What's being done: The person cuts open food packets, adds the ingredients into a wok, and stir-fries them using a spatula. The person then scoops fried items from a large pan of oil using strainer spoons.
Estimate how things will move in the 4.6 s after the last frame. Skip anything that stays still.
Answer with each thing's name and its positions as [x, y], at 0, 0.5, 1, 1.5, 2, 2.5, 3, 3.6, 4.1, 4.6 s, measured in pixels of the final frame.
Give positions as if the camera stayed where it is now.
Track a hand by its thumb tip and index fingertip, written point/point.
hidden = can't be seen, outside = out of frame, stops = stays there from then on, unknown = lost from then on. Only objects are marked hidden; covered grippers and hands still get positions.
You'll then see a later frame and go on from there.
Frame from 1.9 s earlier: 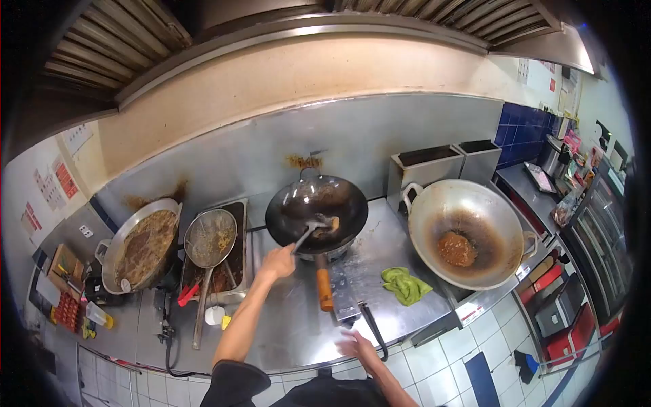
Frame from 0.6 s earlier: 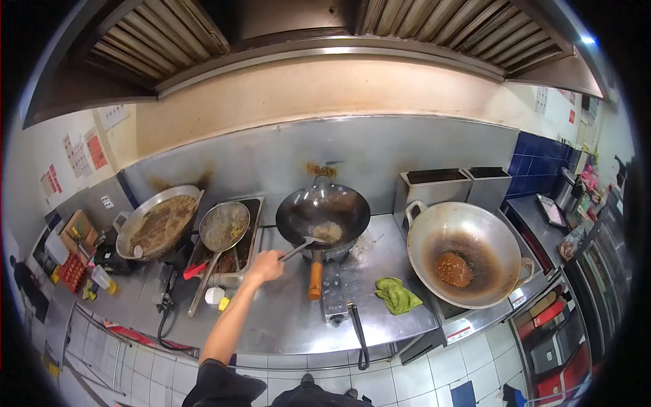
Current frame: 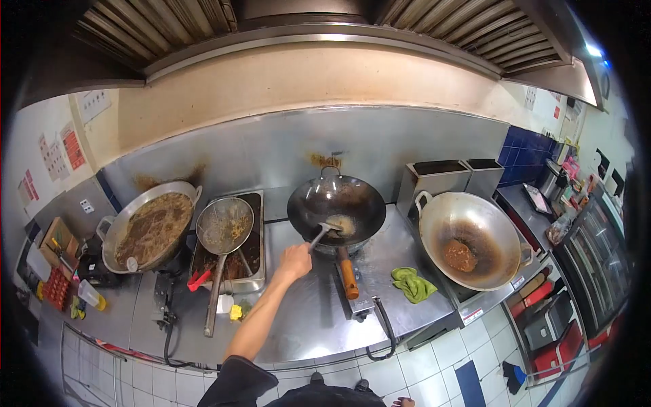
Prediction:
metal spatula: [319, 235] [320, 242] [318, 237] [319, 233] [319, 229] [320, 224] [322, 221] [318, 240] [330, 236] [337, 237]
left hand: [304, 256]/[307, 249] [303, 258]/[304, 251] [315, 257]/[314, 249] [333, 278]/[330, 268] unknown
right hand: [405, 381]/[401, 382] [406, 385]/[402, 387] [445, 349]/[442, 351] [292, 294]/[270, 263] unknown

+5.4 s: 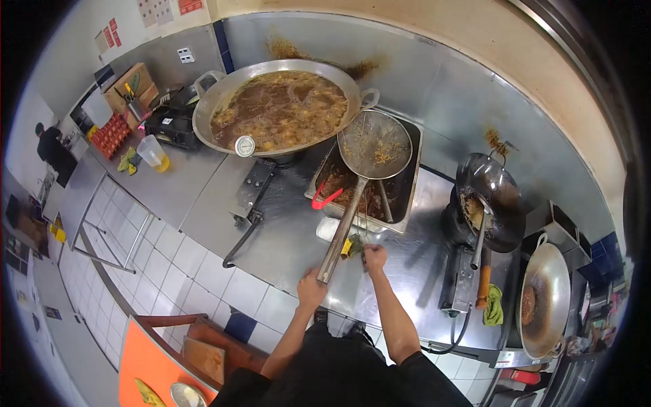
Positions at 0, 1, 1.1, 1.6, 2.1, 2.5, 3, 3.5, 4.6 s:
dark sauce packet: [356, 247] [356, 247] [356, 247] [359, 251] [406, 270] [417, 286] [287, 312] [164, 276] [126, 131]
yellow butter packet: [346, 246] [346, 246] [346, 246] [348, 251] [392, 259] stops
clear packet of green herbs: [358, 245] [394, 257] [392, 258] [392, 258] hidden hidden hidden hidden hidden
left hand: [323, 278]/[319, 270] [344, 285]/[341, 281] [341, 275]/[336, 269] [361, 254]/[355, 241] [398, 263]/[401, 250] [392, 268]/[394, 254] [284, 297]/[282, 299] [154, 269]/[156, 269] [101, 102]/[101, 102]
right hand: [368, 243]/[370, 248] [375, 250]/[376, 244] [367, 244]/[370, 237] [359, 256]/[361, 250] [413, 272]/[412, 266] [422, 287]/[421, 284] [289, 300]/[290, 301] [162, 267]/[165, 267] [129, 122]/[130, 127]

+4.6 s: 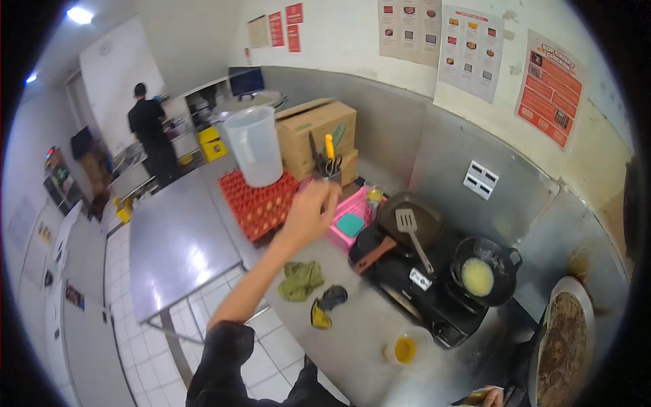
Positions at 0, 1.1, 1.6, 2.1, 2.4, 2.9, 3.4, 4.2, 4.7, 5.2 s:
black-handled scissors: [332, 167] [331, 161] [332, 222] hidden hidden hidden hidden hidden hidden hidden
dark sauce packet: [474, 398] [370, 355] [377, 392] hidden hidden hidden hidden hidden hidden hidden
left hand: [335, 201]/[335, 198] [328, 148]/[330, 146] [318, 223]/[322, 228] outside unknown
right hand: [492, 388]/[480, 389] [395, 358]/[383, 360] [401, 398]/[395, 394] unknown

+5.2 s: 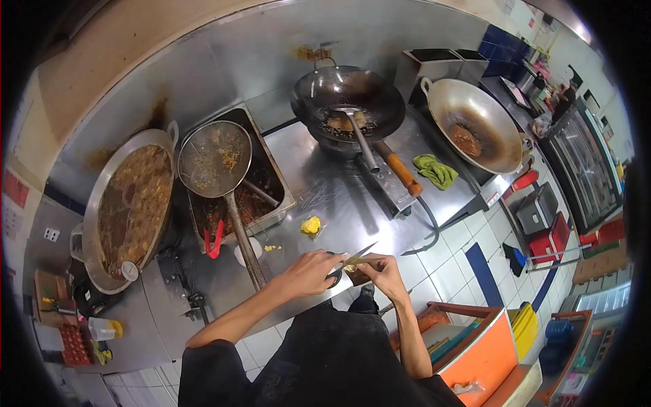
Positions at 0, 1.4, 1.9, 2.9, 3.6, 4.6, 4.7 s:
black-handled scissors: [347, 264] [209, 159] hidden hidden hidden hidden hidden
dark sauce packet: [358, 272] [236, 161] [267, 190] [368, 112] [378, 108] [379, 113] [383, 110]
left hand: [333, 278]/[342, 256] [215, 170]/[209, 167] [226, 168]/[227, 170] [365, 129]/[358, 116] [380, 98]/[375, 101] [378, 105]/[370, 113] [379, 103]/[376, 115]
right hand: [360, 264]/[356, 262] [238, 155]/[240, 153] [268, 176]/[268, 175] [371, 126]/[359, 125] [375, 108]/[372, 107] [379, 114]/[375, 119] [382, 112]/[378, 116]

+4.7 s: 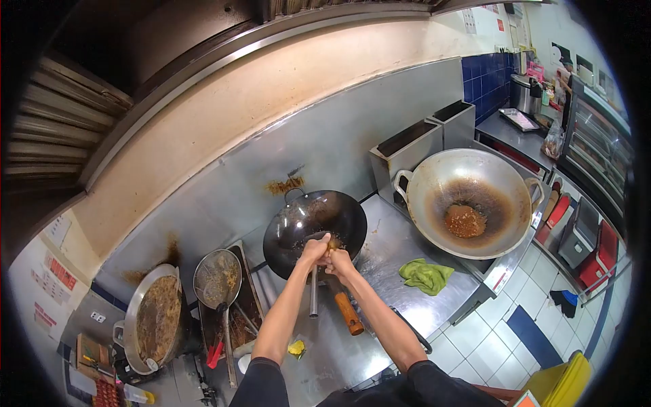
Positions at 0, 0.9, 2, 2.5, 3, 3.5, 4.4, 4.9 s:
black-handled scissors: hidden hidden hidden hidden hidden hidden outside [277, 406]
dark sauce packet: [332, 245] [328, 246] [327, 238] [266, 248] hidden hidden hidden hidden
left hand: [328, 237]/[328, 250] [330, 244]/[335, 249] [330, 243]/[333, 247] [266, 254]/[273, 253] [207, 280]/[202, 282] [217, 302]/[212, 300] outside [281, 406]/[276, 404]
right hand: [328, 250]/[324, 255] [324, 247]/[322, 260] [328, 245]/[328, 253] [352, 275]/[352, 278] [387, 367]/[386, 370] [393, 358]/[387, 361] [381, 333]/[385, 336] [380, 334]/[385, 336]

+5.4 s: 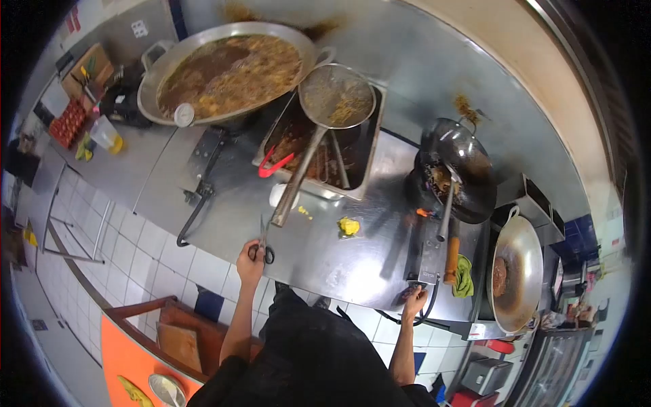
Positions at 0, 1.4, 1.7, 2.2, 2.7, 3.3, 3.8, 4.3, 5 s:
metal spatula: [449, 201] [455, 207] [457, 203] [451, 206] [442, 185] [460, 205] [458, 193] [454, 203] [452, 187]
black wok with wooden handle: [458, 171] [458, 171] [466, 177] [473, 183] [481, 184] [500, 191] [503, 197] [498, 195] [488, 184]
left hand: [261, 250]/[257, 244] [448, 229]/[443, 218] [447, 230]/[448, 218] [441, 223]/[439, 211] [435, 199]/[438, 192] [452, 220]/[449, 207] [458, 219]/[452, 206] [451, 222]/[446, 210] [444, 198]/[442, 188]
right hand: [420, 286]/[416, 290] [431, 294]/[422, 288] [472, 268]/[454, 261] [449, 249]/[440, 249] [436, 237]/[425, 236] [435, 297]/[424, 292] [441, 249]/[423, 245] [435, 235]/[429, 239] [424, 227]/[422, 233]

